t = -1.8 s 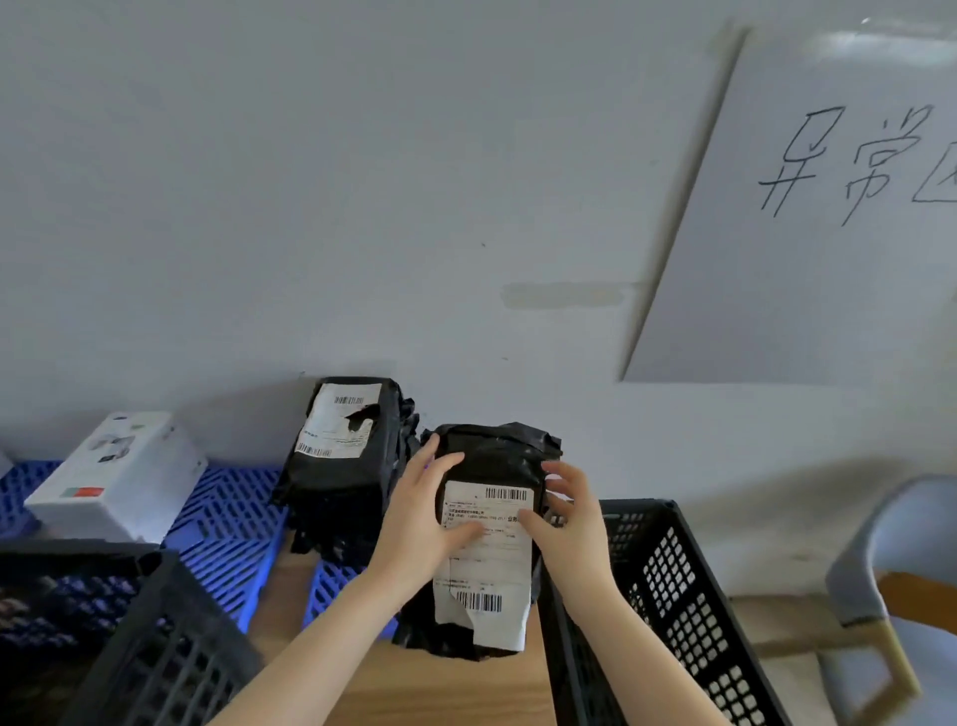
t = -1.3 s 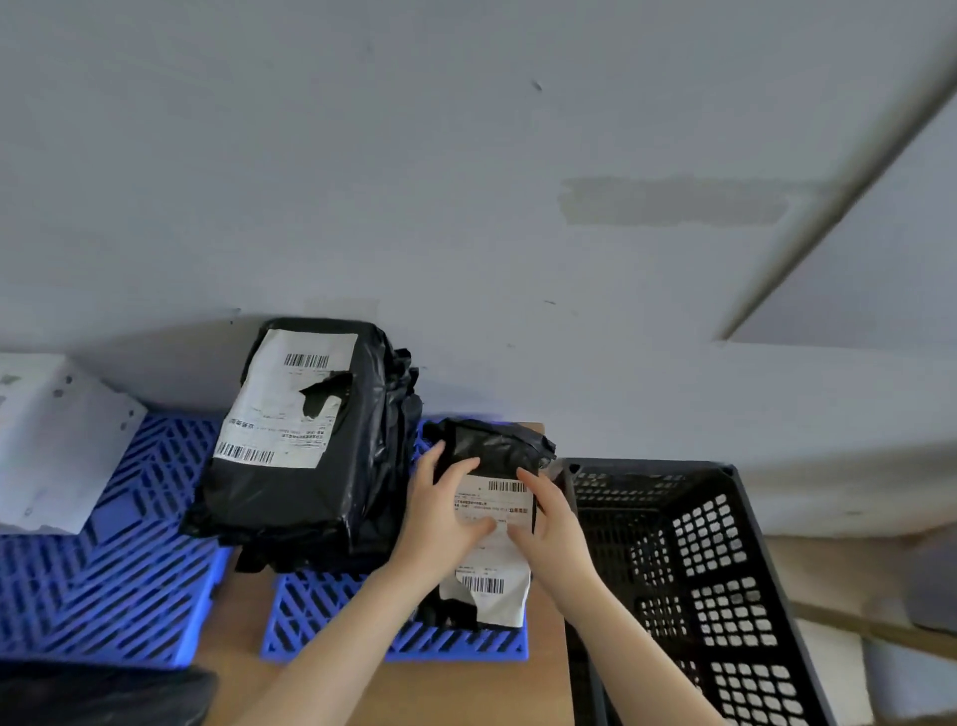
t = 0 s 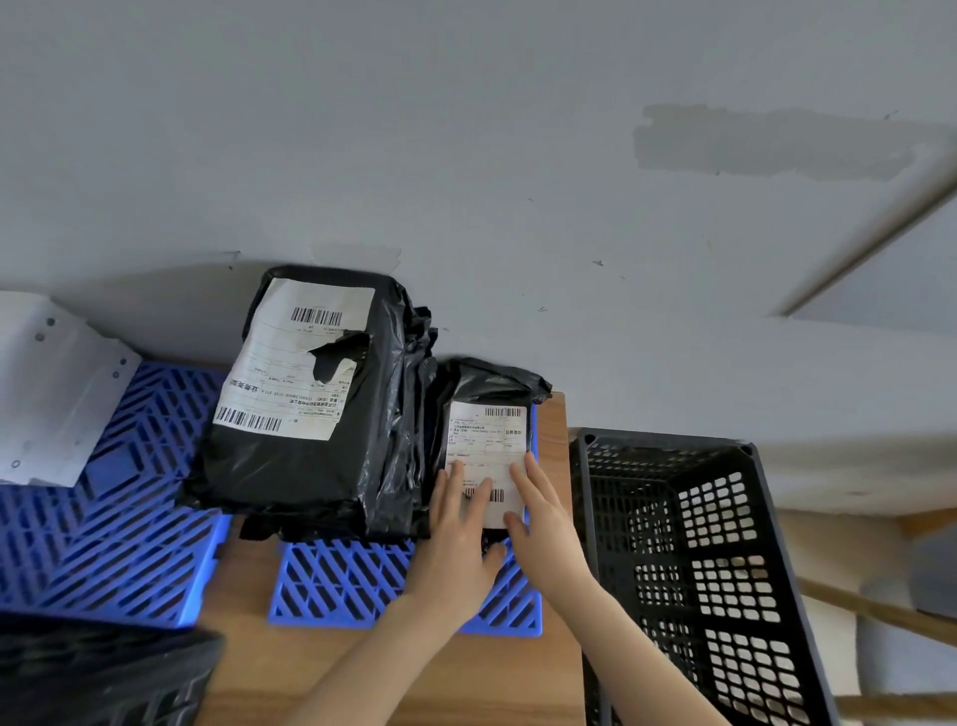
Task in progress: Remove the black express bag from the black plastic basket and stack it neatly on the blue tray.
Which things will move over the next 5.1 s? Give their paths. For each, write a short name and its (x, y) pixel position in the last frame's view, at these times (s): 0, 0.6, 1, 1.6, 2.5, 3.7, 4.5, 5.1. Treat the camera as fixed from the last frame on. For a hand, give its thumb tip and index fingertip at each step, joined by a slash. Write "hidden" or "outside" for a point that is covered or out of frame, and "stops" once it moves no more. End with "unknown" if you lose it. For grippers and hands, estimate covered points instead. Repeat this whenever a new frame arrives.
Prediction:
black express bag with white label: hidden hidden outside outside outside hidden (567, 554) (512, 438)
left hand: (505, 531)/(487, 467) (509, 669)/(506, 583) outside unknown
right hand: (511, 512)/(517, 458) (540, 622)/(542, 554) outside unknown

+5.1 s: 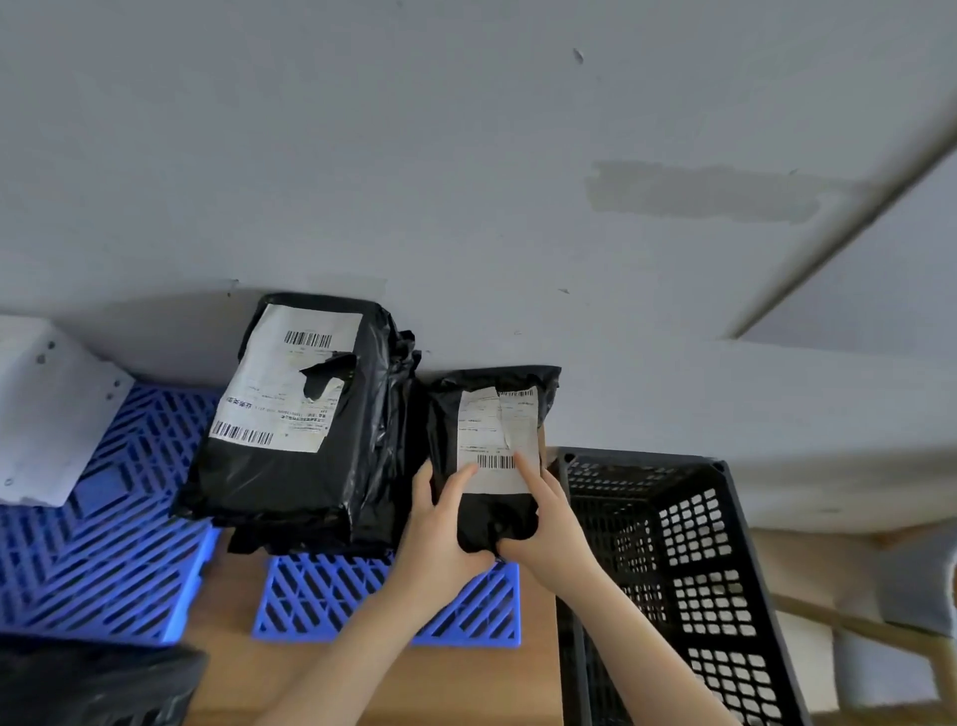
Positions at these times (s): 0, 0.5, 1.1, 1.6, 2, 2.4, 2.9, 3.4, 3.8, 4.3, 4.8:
black express bag with white label: (490, 454) (489, 450) (482, 456) (478, 474) (478, 474) (478, 474) (478, 474) (478, 474) (478, 474) (478, 474) hidden
left hand: (494, 550)/(476, 461) (484, 540)/(485, 467) (483, 573)/(484, 498) outside outside outside outside outside outside unknown
right hand: (504, 545)/(517, 447) (504, 526)/(517, 452) (492, 541)/(501, 477) outside unknown

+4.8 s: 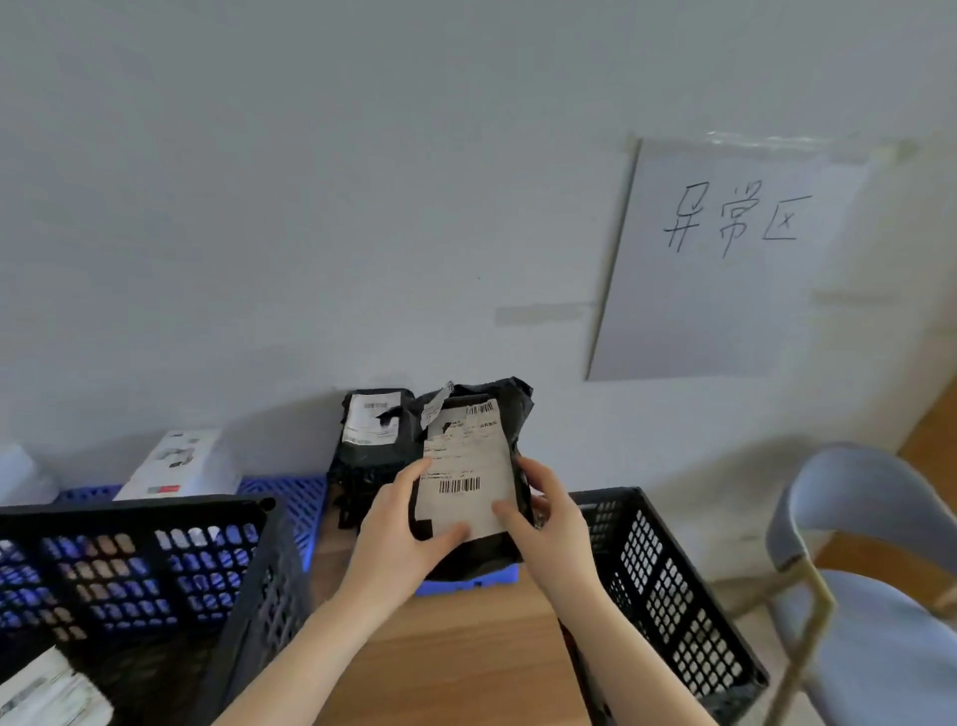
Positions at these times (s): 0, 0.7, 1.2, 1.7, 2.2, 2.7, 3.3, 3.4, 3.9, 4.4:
black express bag with torn white label: (470, 476) (472, 457) (464, 466) (466, 467) (467, 453) stops
black express bag with two-barcode label: (52, 692) (52, 692) (52, 692) (52, 692) (52, 692) (52, 692) (52, 692) (52, 692) outside outside
left hand: (468, 525)/(433, 455) (476, 488)/(463, 444) (463, 484)/(464, 450) (477, 533)/(466, 495) (478, 500)/(473, 463) (387, 625)/(383, 572) outside outside outside outside
right hand: (496, 503)/(509, 457) (494, 480)/(501, 422) (478, 485)/(484, 439) (485, 488)/(479, 456) (491, 475)/(487, 445) (404, 554)/(398, 511) (17, 643)/(11, 593) outside (26, 716)/(44, 662) outside/(42, 670)

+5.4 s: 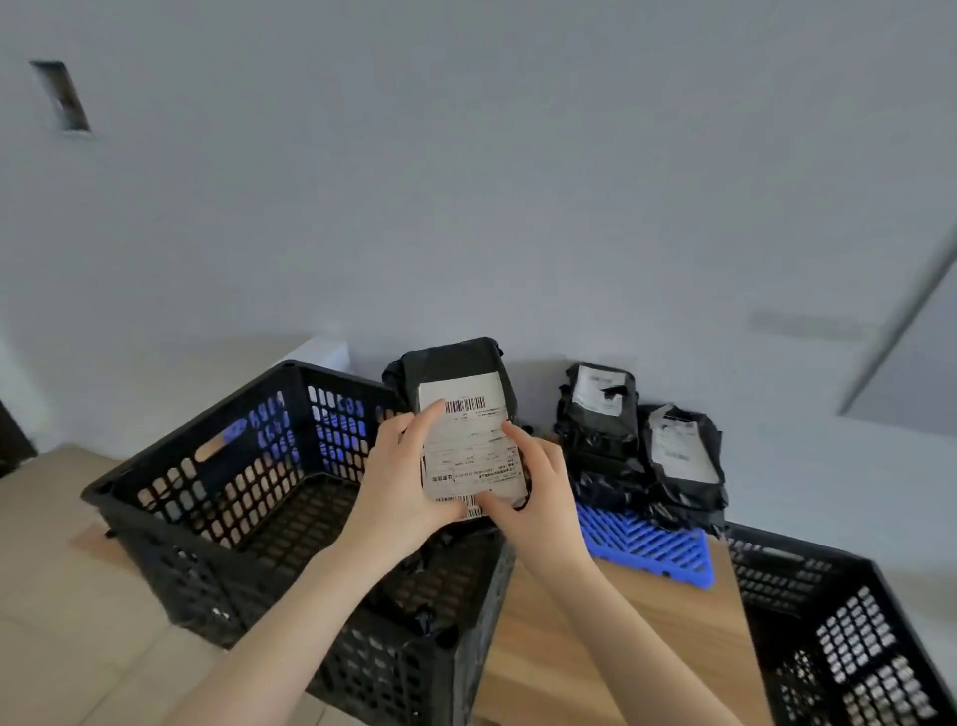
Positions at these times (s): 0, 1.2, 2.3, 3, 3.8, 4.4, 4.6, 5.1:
black express bag with two-barcode label: (461, 431) (699, 445) (686, 440) stops
crumpled black express bag with white label: (411, 599) (411, 599) (411, 599) (411, 599) (411, 599) (354, 529) (363, 456) (428, 411)
left hand: (471, 505)/(442, 400) (696, 464)/(703, 417) (698, 457)/(704, 421) (537, 509)/(541, 465) (325, 576)/(340, 545) (344, 467)/(344, 478) (328, 435)/(318, 435) (412, 425)/(368, 385)
right hand: (479, 492)/(504, 423) (727, 461)/(736, 435) (728, 465)/(736, 438) (579, 499)/(571, 473) (338, 585)/(345, 567) (366, 502)/(354, 501) (382, 449)/(372, 433) (474, 440)/(475, 389)

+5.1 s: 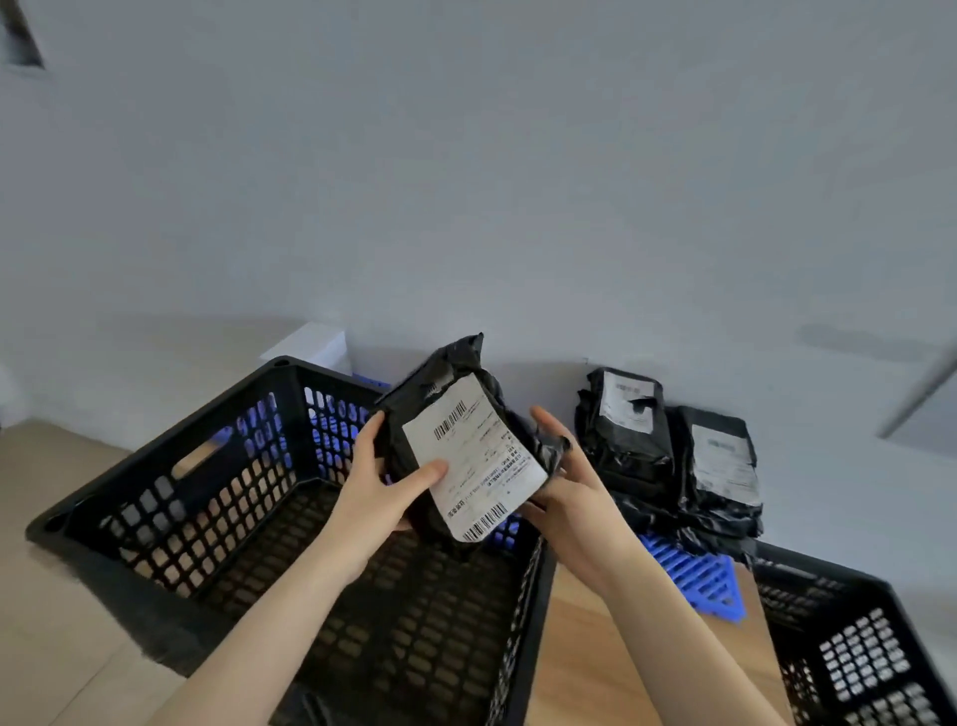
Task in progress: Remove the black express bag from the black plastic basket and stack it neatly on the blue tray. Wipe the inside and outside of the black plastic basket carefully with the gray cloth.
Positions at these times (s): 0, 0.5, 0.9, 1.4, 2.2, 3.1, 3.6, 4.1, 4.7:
crumpled black express bag with white label: (467, 449) (784, 554) (882, 505) (767, 434) (770, 416) (783, 473) hidden hidden hidden
gray cloth with black trim: hidden hidden hidden hidden hidden hidden (110, 503) (110, 503) (138, 495)
left hand: (446, 465)/(388, 406) (684, 518)/(632, 458) (824, 553)/(798, 460) (744, 480)/(732, 433) (745, 458)/(730, 425) (384, 539)/(368, 488) outside (47, 459)/(54, 425) (128, 494)/(137, 470)
right hand: (519, 485)/(520, 421) (794, 602)/(813, 532) (878, 567)/(906, 510) (775, 477)/(780, 445) (782, 463)/(793, 443) (473, 489)/(461, 473) (89, 465)/(75, 443) (96, 391)/(95, 379) (129, 394)/(143, 381)

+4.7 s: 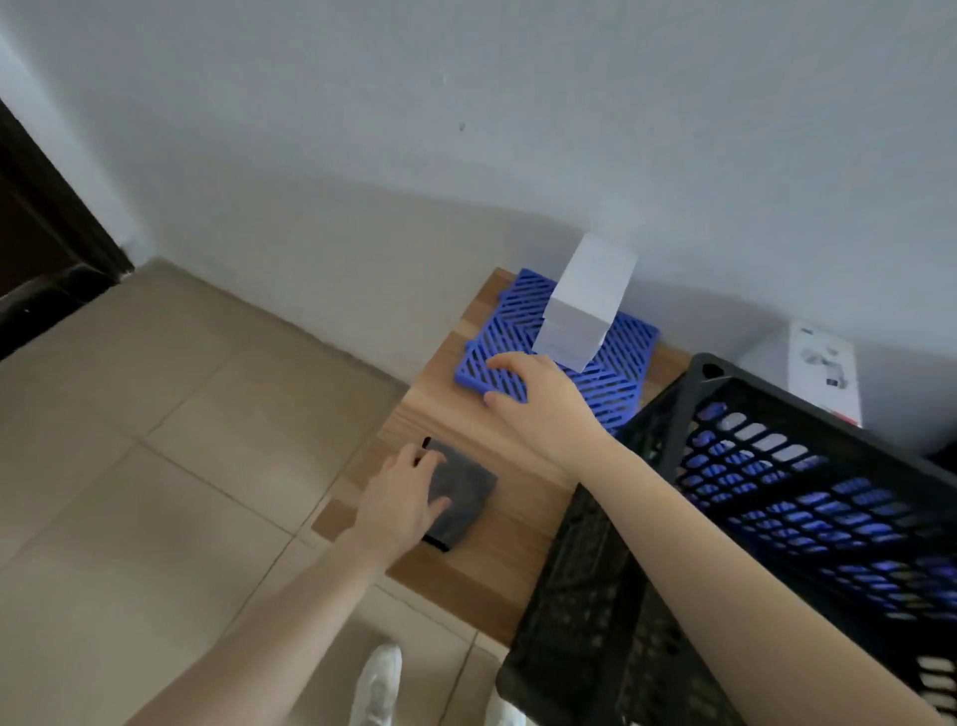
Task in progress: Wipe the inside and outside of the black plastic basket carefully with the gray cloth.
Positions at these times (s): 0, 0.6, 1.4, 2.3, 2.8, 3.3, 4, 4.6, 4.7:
gray cloth with black trim: (455, 493) (458, 468) (731, 457) (667, 518) (692, 418) (681, 616) (681, 618) (728, 398) (727, 413)
left hand: (449, 495)/(441, 453) (444, 470)/(445, 437) (633, 486)/(617, 422) outside/(605, 576) (659, 695)/(578, 568) (671, 704)/(571, 586) (667, 715)/(583, 606) (583, 657)/(545, 595) (594, 660)/(552, 591)
right hand: (488, 389)/(485, 357) (503, 394)/(510, 368) (749, 397)/(749, 394) (664, 549)/(618, 484) (667, 453)/(635, 423) (657, 647)/(607, 606) (647, 717)/(589, 652) (700, 409)/(675, 366) (691, 432)/(659, 392)

